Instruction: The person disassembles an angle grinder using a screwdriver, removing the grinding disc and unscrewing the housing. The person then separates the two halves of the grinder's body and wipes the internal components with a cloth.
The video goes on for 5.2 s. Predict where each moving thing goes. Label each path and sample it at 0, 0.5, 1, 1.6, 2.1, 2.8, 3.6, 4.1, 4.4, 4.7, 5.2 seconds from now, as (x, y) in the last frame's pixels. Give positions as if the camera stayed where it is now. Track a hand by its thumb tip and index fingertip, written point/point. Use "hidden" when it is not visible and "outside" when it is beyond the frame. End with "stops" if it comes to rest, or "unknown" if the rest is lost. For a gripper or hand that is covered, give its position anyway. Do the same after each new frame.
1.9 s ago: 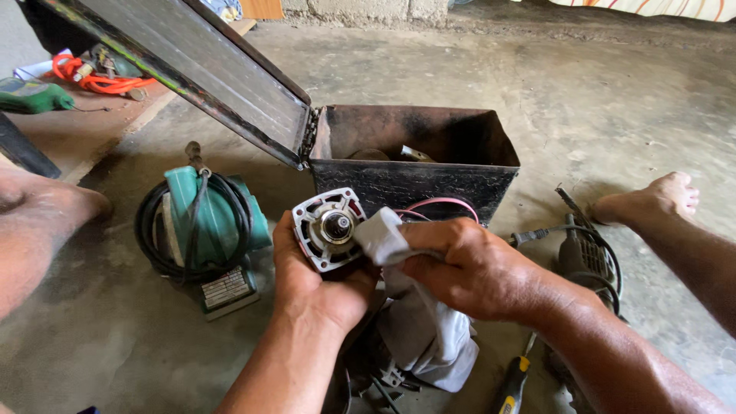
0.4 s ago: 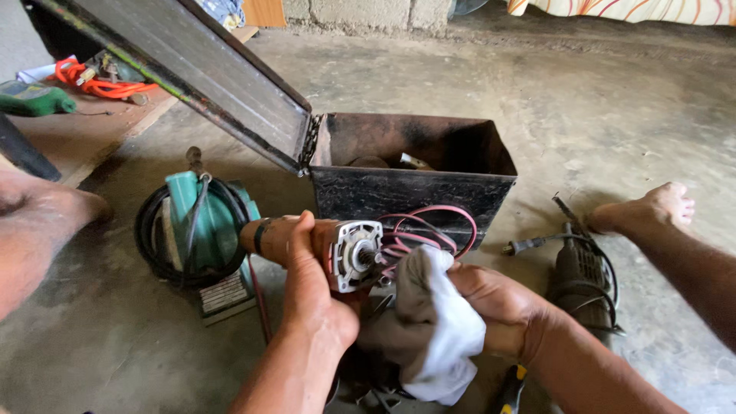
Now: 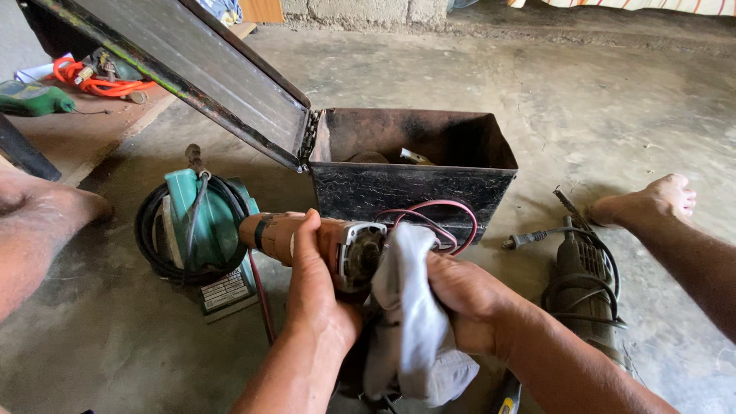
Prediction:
orange angle grinder body: (311, 245) (313, 244) (311, 236) (308, 232) (310, 217) (310, 209) (306, 215) (312, 215) (309, 217) (298, 215) (299, 194)
light grey cloth: (414, 320) (418, 333) (470, 325) (448, 345) (448, 345) (455, 325) (442, 285) (418, 322) (436, 318) (426, 330) (428, 311)
left hand: (312, 216)/(351, 224) (312, 214)/(345, 220) (309, 209)/(335, 210) (312, 209)/(337, 216) (293, 191)/(349, 197) (274, 183)/(326, 183) (272, 189)/(329, 191) (299, 195)/(354, 206) (274, 195)/(333, 197) (248, 199)/(325, 195) (273, 186)/(325, 183)
right hand: (418, 250)/(392, 276) (398, 276)/(400, 269) (456, 241)/(463, 248) (385, 257)/(401, 263) (385, 286)/(392, 285) (476, 250)/(475, 269) (458, 222)/(427, 217) (400, 255)/(384, 269) (426, 271)/(402, 277) (406, 263)/(390, 283) (431, 243)/(418, 246)

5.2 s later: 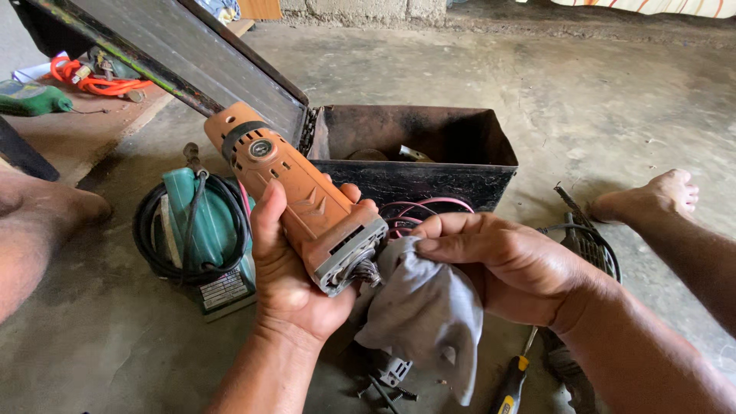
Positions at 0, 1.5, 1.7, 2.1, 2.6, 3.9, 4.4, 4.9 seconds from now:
orange angle grinder body: (294, 193) (280, 190) (283, 193) (274, 196) (281, 194) (282, 193) (277, 180) (268, 181)
light grey cloth: (425, 310) (447, 277) (451, 283) (423, 330) (425, 326) (406, 310) (399, 320) (401, 321)
left hand: (267, 186)/(321, 182) (258, 179)/(300, 172) (258, 179)/(304, 174) (253, 179)/(299, 177) (266, 179)/(304, 177) (281, 180)/(327, 188) (294, 176)/(327, 180) (256, 170)/(309, 168)
right hand: (428, 242)/(415, 245) (494, 187)/(476, 206) (486, 200)/(460, 206) (430, 250)/(422, 284) (408, 279)/(399, 277) (394, 262)/(372, 264) (393, 247)/(365, 268) (400, 248)/(378, 266)

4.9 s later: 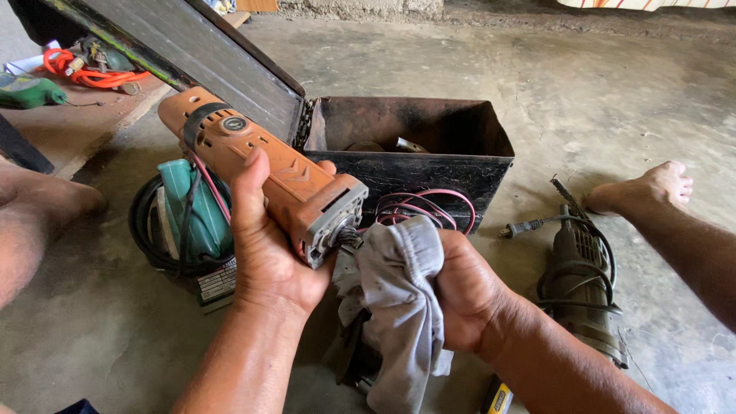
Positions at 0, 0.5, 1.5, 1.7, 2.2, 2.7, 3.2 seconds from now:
orange angle grinder body: (265, 170) (260, 160) (248, 163) (258, 171) (263, 178) (265, 178) (286, 182)
light grey cloth: (398, 308) (386, 312) (393, 302) (385, 295) (387, 303) (389, 301) (394, 303)
left hand: (253, 158)/(305, 158) (277, 154)/(314, 157) (258, 150)/(295, 151) (263, 152)/(291, 185) (268, 159)/(306, 161) (250, 159)/(304, 165) (238, 157)/(311, 165)
right hand: (396, 237)/(375, 254) (381, 236)/(352, 252) (404, 227)/(370, 246) (373, 248)/(358, 244) (391, 237)/(369, 240) (385, 253)/(360, 246) (376, 258)/(365, 254)

